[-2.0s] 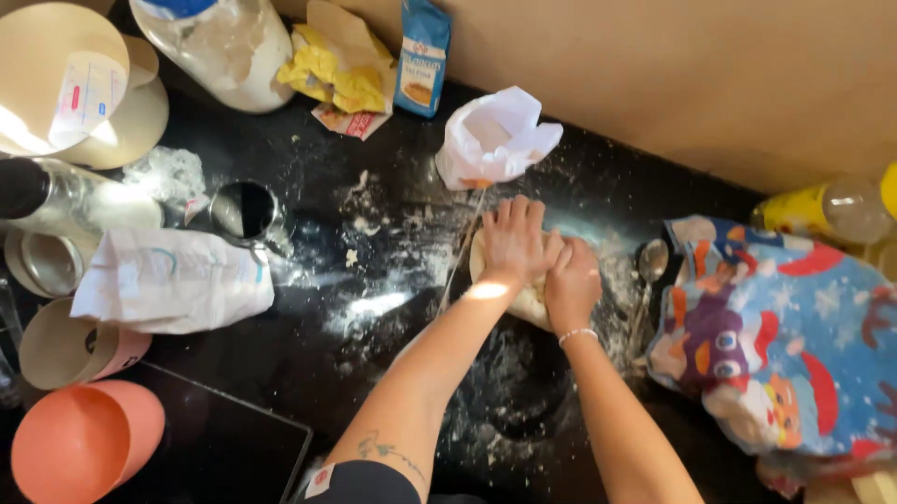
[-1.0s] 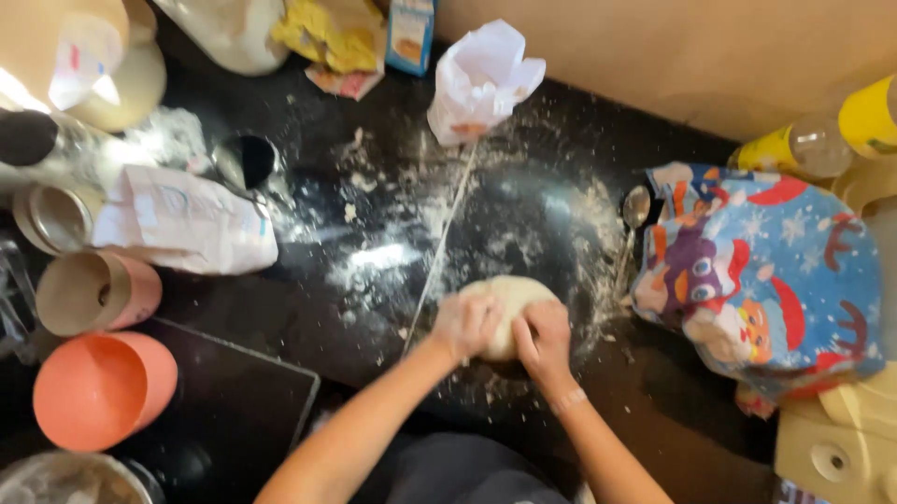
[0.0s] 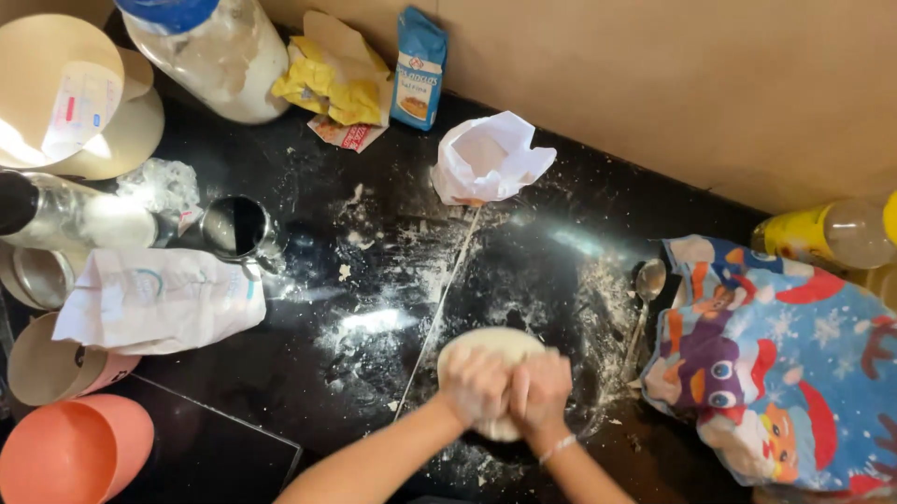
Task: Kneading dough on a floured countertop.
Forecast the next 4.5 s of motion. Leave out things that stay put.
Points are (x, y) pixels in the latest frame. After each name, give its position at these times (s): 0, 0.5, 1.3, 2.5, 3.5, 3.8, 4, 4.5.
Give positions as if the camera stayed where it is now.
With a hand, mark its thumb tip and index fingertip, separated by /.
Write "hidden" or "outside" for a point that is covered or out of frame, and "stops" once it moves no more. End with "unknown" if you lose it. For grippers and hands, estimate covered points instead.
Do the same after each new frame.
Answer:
ball of pale dough: (493, 378) (506, 336) (507, 318) (505, 326) (512, 320) (498, 397) (490, 390) (520, 309)
left hand: (516, 388)/(502, 391) (525, 290)/(518, 285) (549, 256)/(540, 264) (556, 253)/(525, 265) (569, 254)/(544, 275) (544, 350)/(518, 371) (510, 407)/(511, 388) (570, 268)/(559, 263)
right hand: (529, 374)/(524, 390) (548, 279)/(539, 306) (549, 303)/(549, 318) (546, 333)/(548, 330) (557, 318)/(549, 324) (542, 379)/(540, 348) (514, 409)/(519, 377) (562, 298)/(558, 297)

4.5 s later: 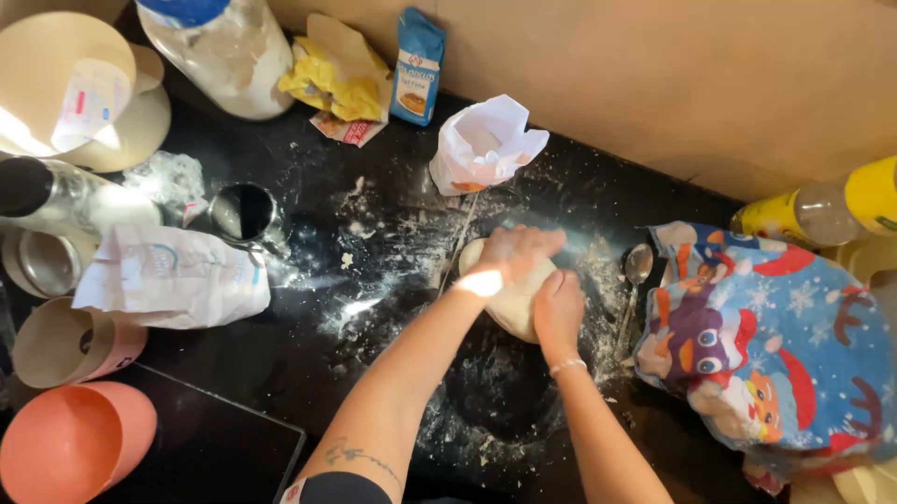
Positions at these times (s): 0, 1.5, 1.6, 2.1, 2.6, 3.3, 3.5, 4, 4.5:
ball of pale dough: (513, 288) (502, 327) (503, 325) (507, 357) (515, 279) (504, 313) (499, 357) (509, 277) (508, 307)
left hand: (560, 245)/(550, 242) (495, 344)/(448, 315) (498, 325)/(461, 305) (514, 337)/(510, 310) (535, 244)/(533, 215) (513, 340)/(497, 331) (506, 396)/(491, 393) (520, 259)/(511, 252) (508, 319)/(494, 301)
right hand: (553, 277)/(549, 278) (536, 279)/(532, 274) (523, 275)/(517, 281) (522, 349)/(523, 317) (538, 256)/(555, 221) (509, 348)/(511, 332) (498, 405)/(504, 387) (528, 257)/(538, 249) (513, 316)/(518, 310)

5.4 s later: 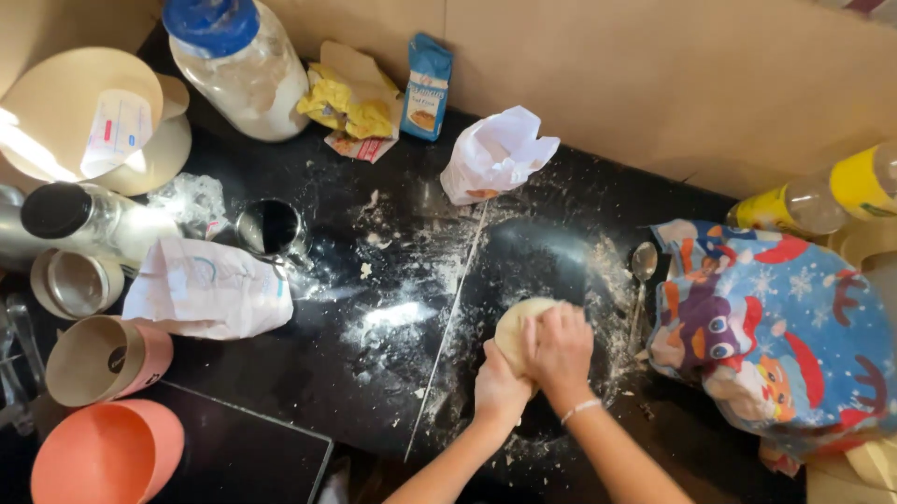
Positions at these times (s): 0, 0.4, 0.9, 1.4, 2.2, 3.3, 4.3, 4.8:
ball of pale dough: (530, 337) (541, 303) (543, 327) (542, 300) (538, 306) (530, 301) (544, 306) (520, 335)
left hand: (535, 369)/(507, 358) (547, 407)/(554, 351) (550, 414)/(544, 361) (554, 414)/(546, 366) (550, 411)/(547, 358) (538, 406)/(543, 355) (509, 376)/(510, 311) (470, 333)/(475, 317)
right hand: (530, 319)/(543, 328) (529, 233)/(544, 234) (523, 327)/(540, 351) (527, 223)/(543, 230) (508, 247)/(522, 274) (464, 272)/(480, 266) (506, 229)/(498, 240) (495, 380)/(510, 382)

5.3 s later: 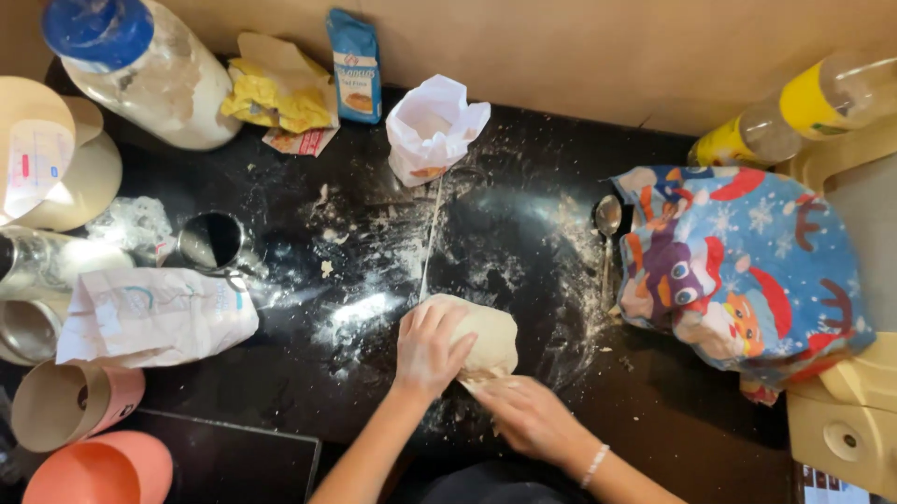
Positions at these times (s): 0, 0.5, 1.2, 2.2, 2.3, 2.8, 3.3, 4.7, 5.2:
ball of pale dough: (469, 340) (473, 300) (475, 294) (467, 312) (465, 310) (462, 306) (446, 308) (380, 346) (415, 343)
left hand: (473, 335)/(465, 313) (461, 288)/(438, 274) (444, 280)/(424, 261) (516, 320)/(485, 272) (513, 320)/(483, 275) (516, 325)/(472, 264) (502, 323)/(503, 299) (359, 377)/(313, 351) (436, 344)/(387, 316)
right hand: (494, 405)/(475, 390) (480, 328)/(505, 272) (502, 293)/(516, 264) (424, 154)/(419, 144) (420, 164)/(414, 151) (438, 181)/(425, 163) (431, 116)/(445, 126) (425, 373)/(415, 329) (440, 324)/(421, 299)

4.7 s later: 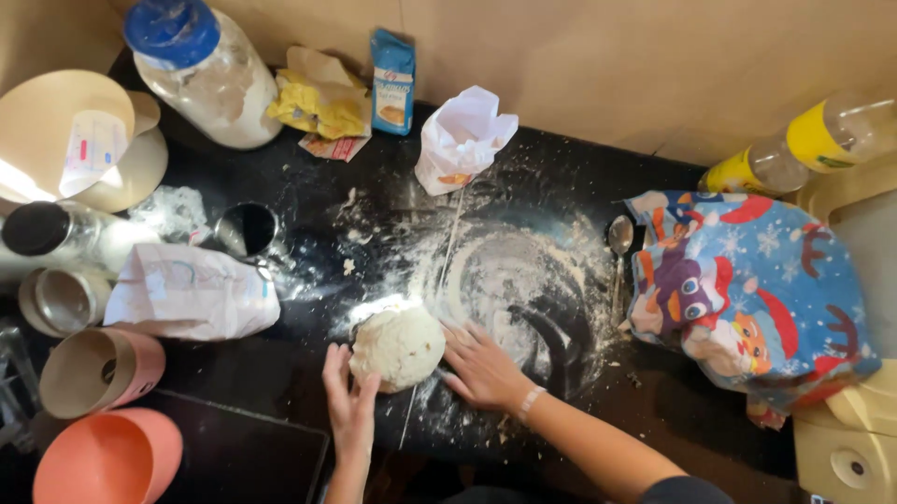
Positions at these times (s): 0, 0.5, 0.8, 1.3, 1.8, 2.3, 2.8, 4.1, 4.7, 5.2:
ball of pale dough: (398, 347) (431, 346) (489, 298) (486, 323) (498, 304) (489, 341) (494, 301) (490, 322) (493, 282) (486, 330)
left hand: (377, 374)/(333, 347) (453, 347)/(406, 319) (507, 337)/(465, 289) (465, 275)/(473, 267) (474, 240)/(488, 249) (499, 319)/(498, 299) (497, 253)/(490, 264) (502, 296)/(497, 296) (505, 224)/(494, 242) (507, 300)/(500, 304)
right hand: (440, 375)/(432, 333) (457, 328)/(439, 306) (496, 302)/(487, 272) (513, 299)/(513, 282) (506, 285)/(500, 279) (509, 330)/(497, 305) (513, 267)/(507, 251) (508, 307)/(505, 293) (508, 236)/(508, 243) (503, 310)/(503, 301)

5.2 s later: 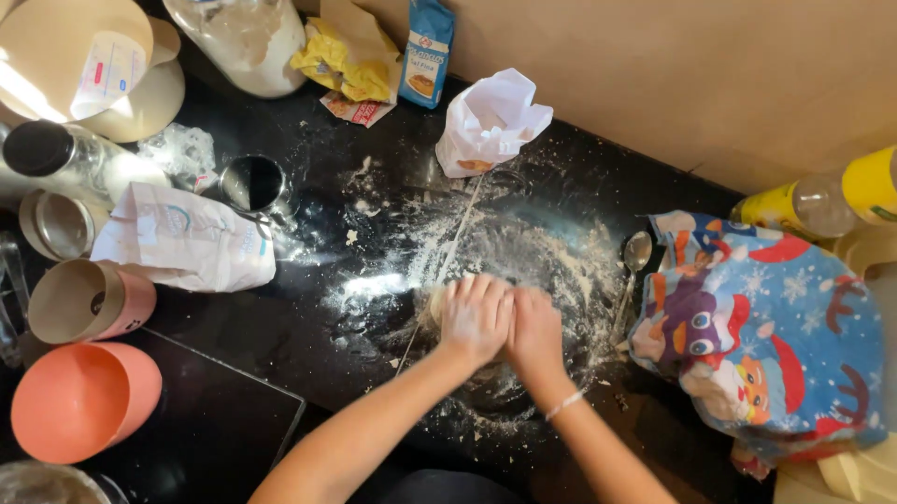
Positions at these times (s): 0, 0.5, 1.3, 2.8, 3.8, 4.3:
ball of pale dough: (484, 319) (489, 311) (503, 296) (487, 314) (492, 299) (509, 342)
left hand: (511, 293)/(503, 295) (515, 288)/(504, 292) (527, 251)/(513, 253) (520, 328)/(509, 320) (505, 218)/(489, 226) (519, 287)/(511, 284)
right hand: (506, 302)/(506, 293) (521, 293)/(519, 300) (529, 258)/(522, 269) (515, 332)/(519, 320) (532, 285)/(530, 296) (519, 292)/(519, 304)

